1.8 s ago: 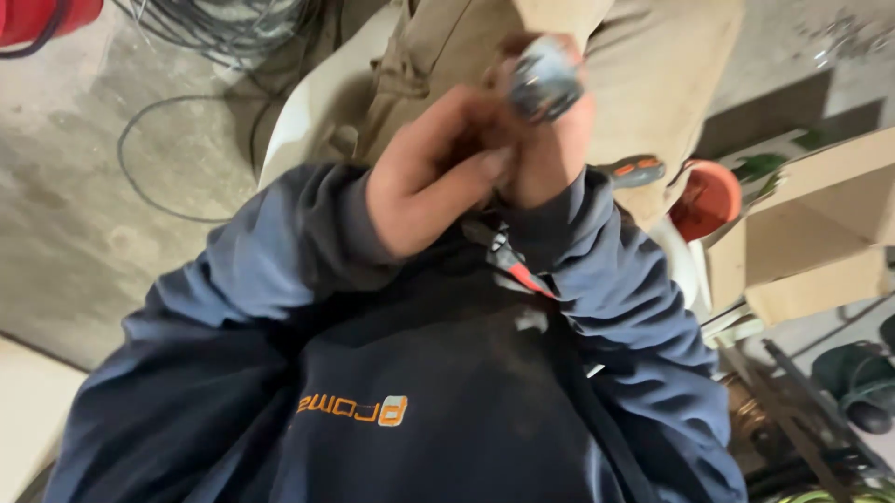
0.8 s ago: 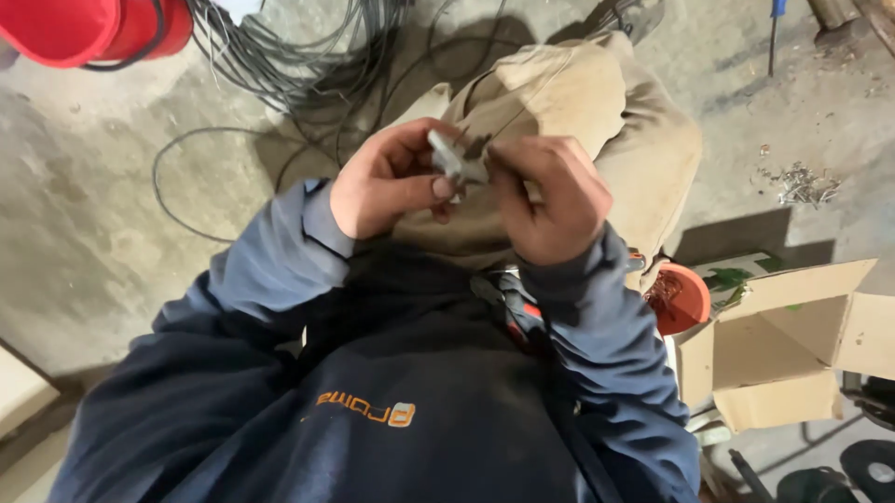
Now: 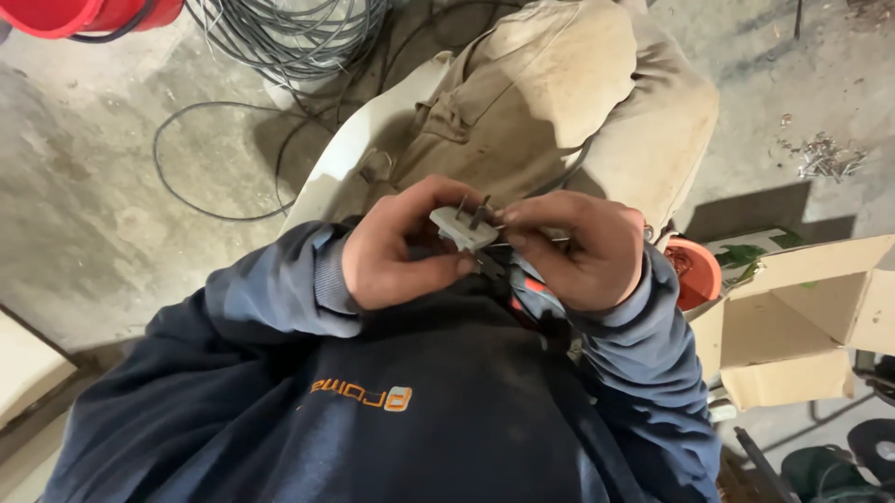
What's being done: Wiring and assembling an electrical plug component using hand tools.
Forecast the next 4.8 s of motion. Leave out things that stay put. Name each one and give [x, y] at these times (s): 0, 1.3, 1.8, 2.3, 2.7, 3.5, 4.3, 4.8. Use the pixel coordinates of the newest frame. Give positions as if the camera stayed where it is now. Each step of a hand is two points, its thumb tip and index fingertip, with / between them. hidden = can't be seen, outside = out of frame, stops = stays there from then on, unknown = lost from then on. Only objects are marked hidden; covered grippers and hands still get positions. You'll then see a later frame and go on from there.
grey electrical plug on black cable: [463, 229] [453, 268] [485, 240] [479, 222] [482, 215] [647, 272] [552, 178] [513, 171]
left hand: [460, 269]/[482, 207] [447, 286]/[460, 247] [463, 267]/[485, 218] [456, 237]/[467, 198] [464, 234]/[476, 180] [626, 277]/[687, 263] [542, 194]/[564, 173] [504, 190]/[529, 167]
right hand: [517, 227]/[521, 209] [504, 260]/[497, 243] [502, 249]/[517, 235] [499, 221]/[520, 219] [499, 216]/[523, 216] [657, 269]/[668, 286] [577, 217]/[580, 207] [546, 213]/[539, 190]

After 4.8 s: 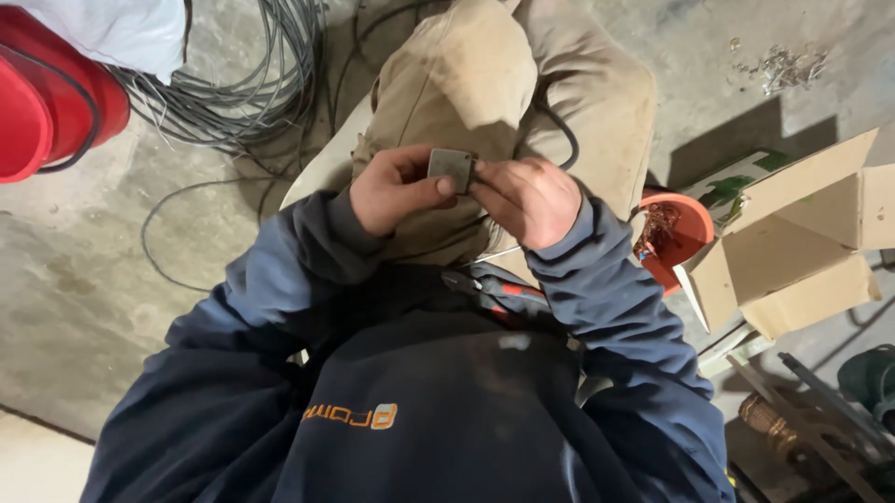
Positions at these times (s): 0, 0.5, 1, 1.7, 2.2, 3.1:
grey electrical plug on black cable: [450, 169] [435, 169] [435, 166] [443, 131] [444, 139] [443, 141]
black and orange screwdriver: [501, 253] [501, 253] [555, 215] [548, 184] [528, 182] [537, 180]
left hand: [447, 190]/[468, 162] [441, 191]/[458, 160] [440, 182]/[451, 152] [453, 149]/[453, 127] stops
right hand: [493, 200]/[477, 180] [490, 206]/[463, 180] [568, 222]/[565, 193] [555, 214]/[579, 215] [534, 205]/[551, 206] [541, 207]/[566, 205]

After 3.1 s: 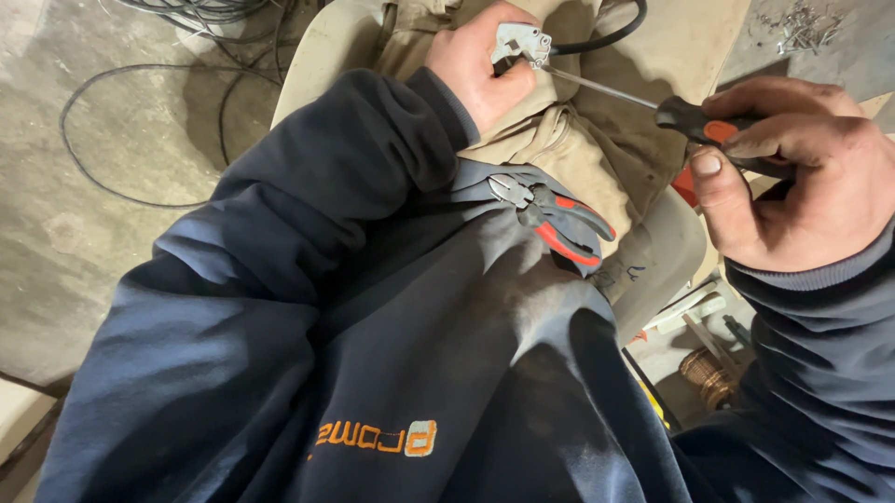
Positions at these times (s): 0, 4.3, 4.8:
grey electrical plug on black cable: [520, 45] [500, 60] [507, 61]
left hand: [530, 64]/[529, 29] [523, 89]/[518, 49] [531, 92]/[517, 50]

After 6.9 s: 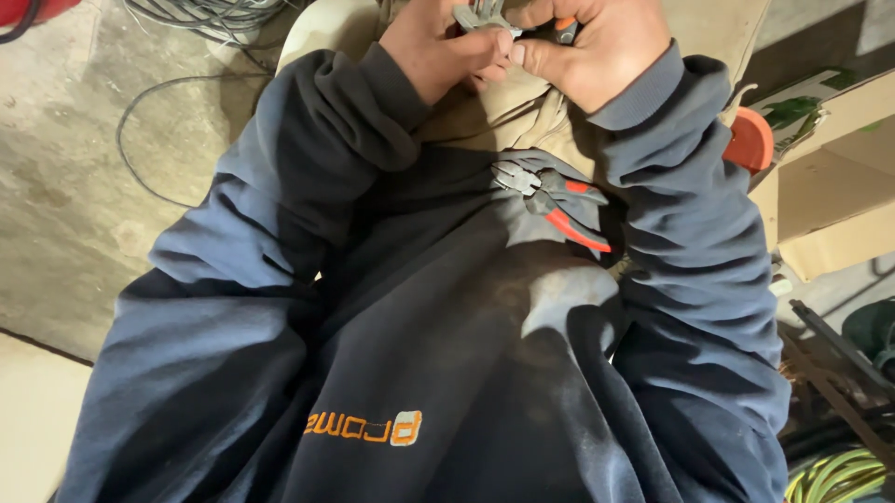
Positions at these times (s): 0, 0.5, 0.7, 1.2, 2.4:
left hand: [505, 40]/[507, 38] [504, 66]/[499, 47] [503, 58]/[504, 20] [505, 38]/[508, 25] [503, 16]/[506, 21]
right hand: [512, 54]/[527, 34] [518, 47]/[531, 31] [518, 46]/[530, 31] [528, 20]/[539, 24] [536, 2]/[544, 12]

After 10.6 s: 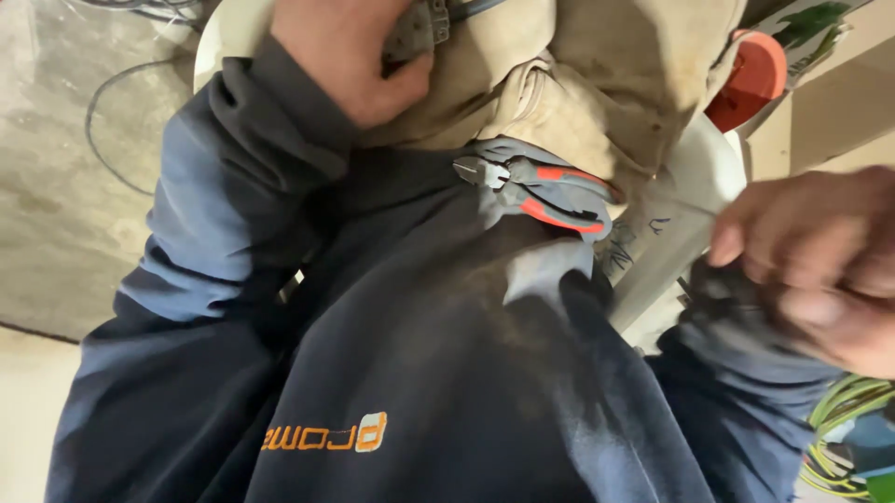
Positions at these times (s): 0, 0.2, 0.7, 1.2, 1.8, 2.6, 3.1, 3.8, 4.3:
grey electrical plug on black cable: [417, 28] [420, 22] [403, 33] [396, 35] [407, 41] [396, 31] [380, 18] [383, 7] [392, 11]
black and orange screwdriver: [727, 224] [573, 224] [536, 185] [534, 183] [526, 170] [498, 98] [454, 42] [438, 5] outside
left hand: [415, 56]/[417, 2] [417, 56]/outside [407, 63]/outside [401, 66]/outside [434, 82]/outside [409, 58]/outside [400, 52]/[364, 3] [401, 63]/outside [403, 70]/[382, 9]
right hand: [772, 326]/[791, 291] [501, 261]/[511, 207] [468, 210]/[449, 174] [454, 192]/[457, 168] [453, 189]/[466, 182] [447, 94]/[444, 71] [420, 31]/outside [395, 8]/outside [409, 11]/outside

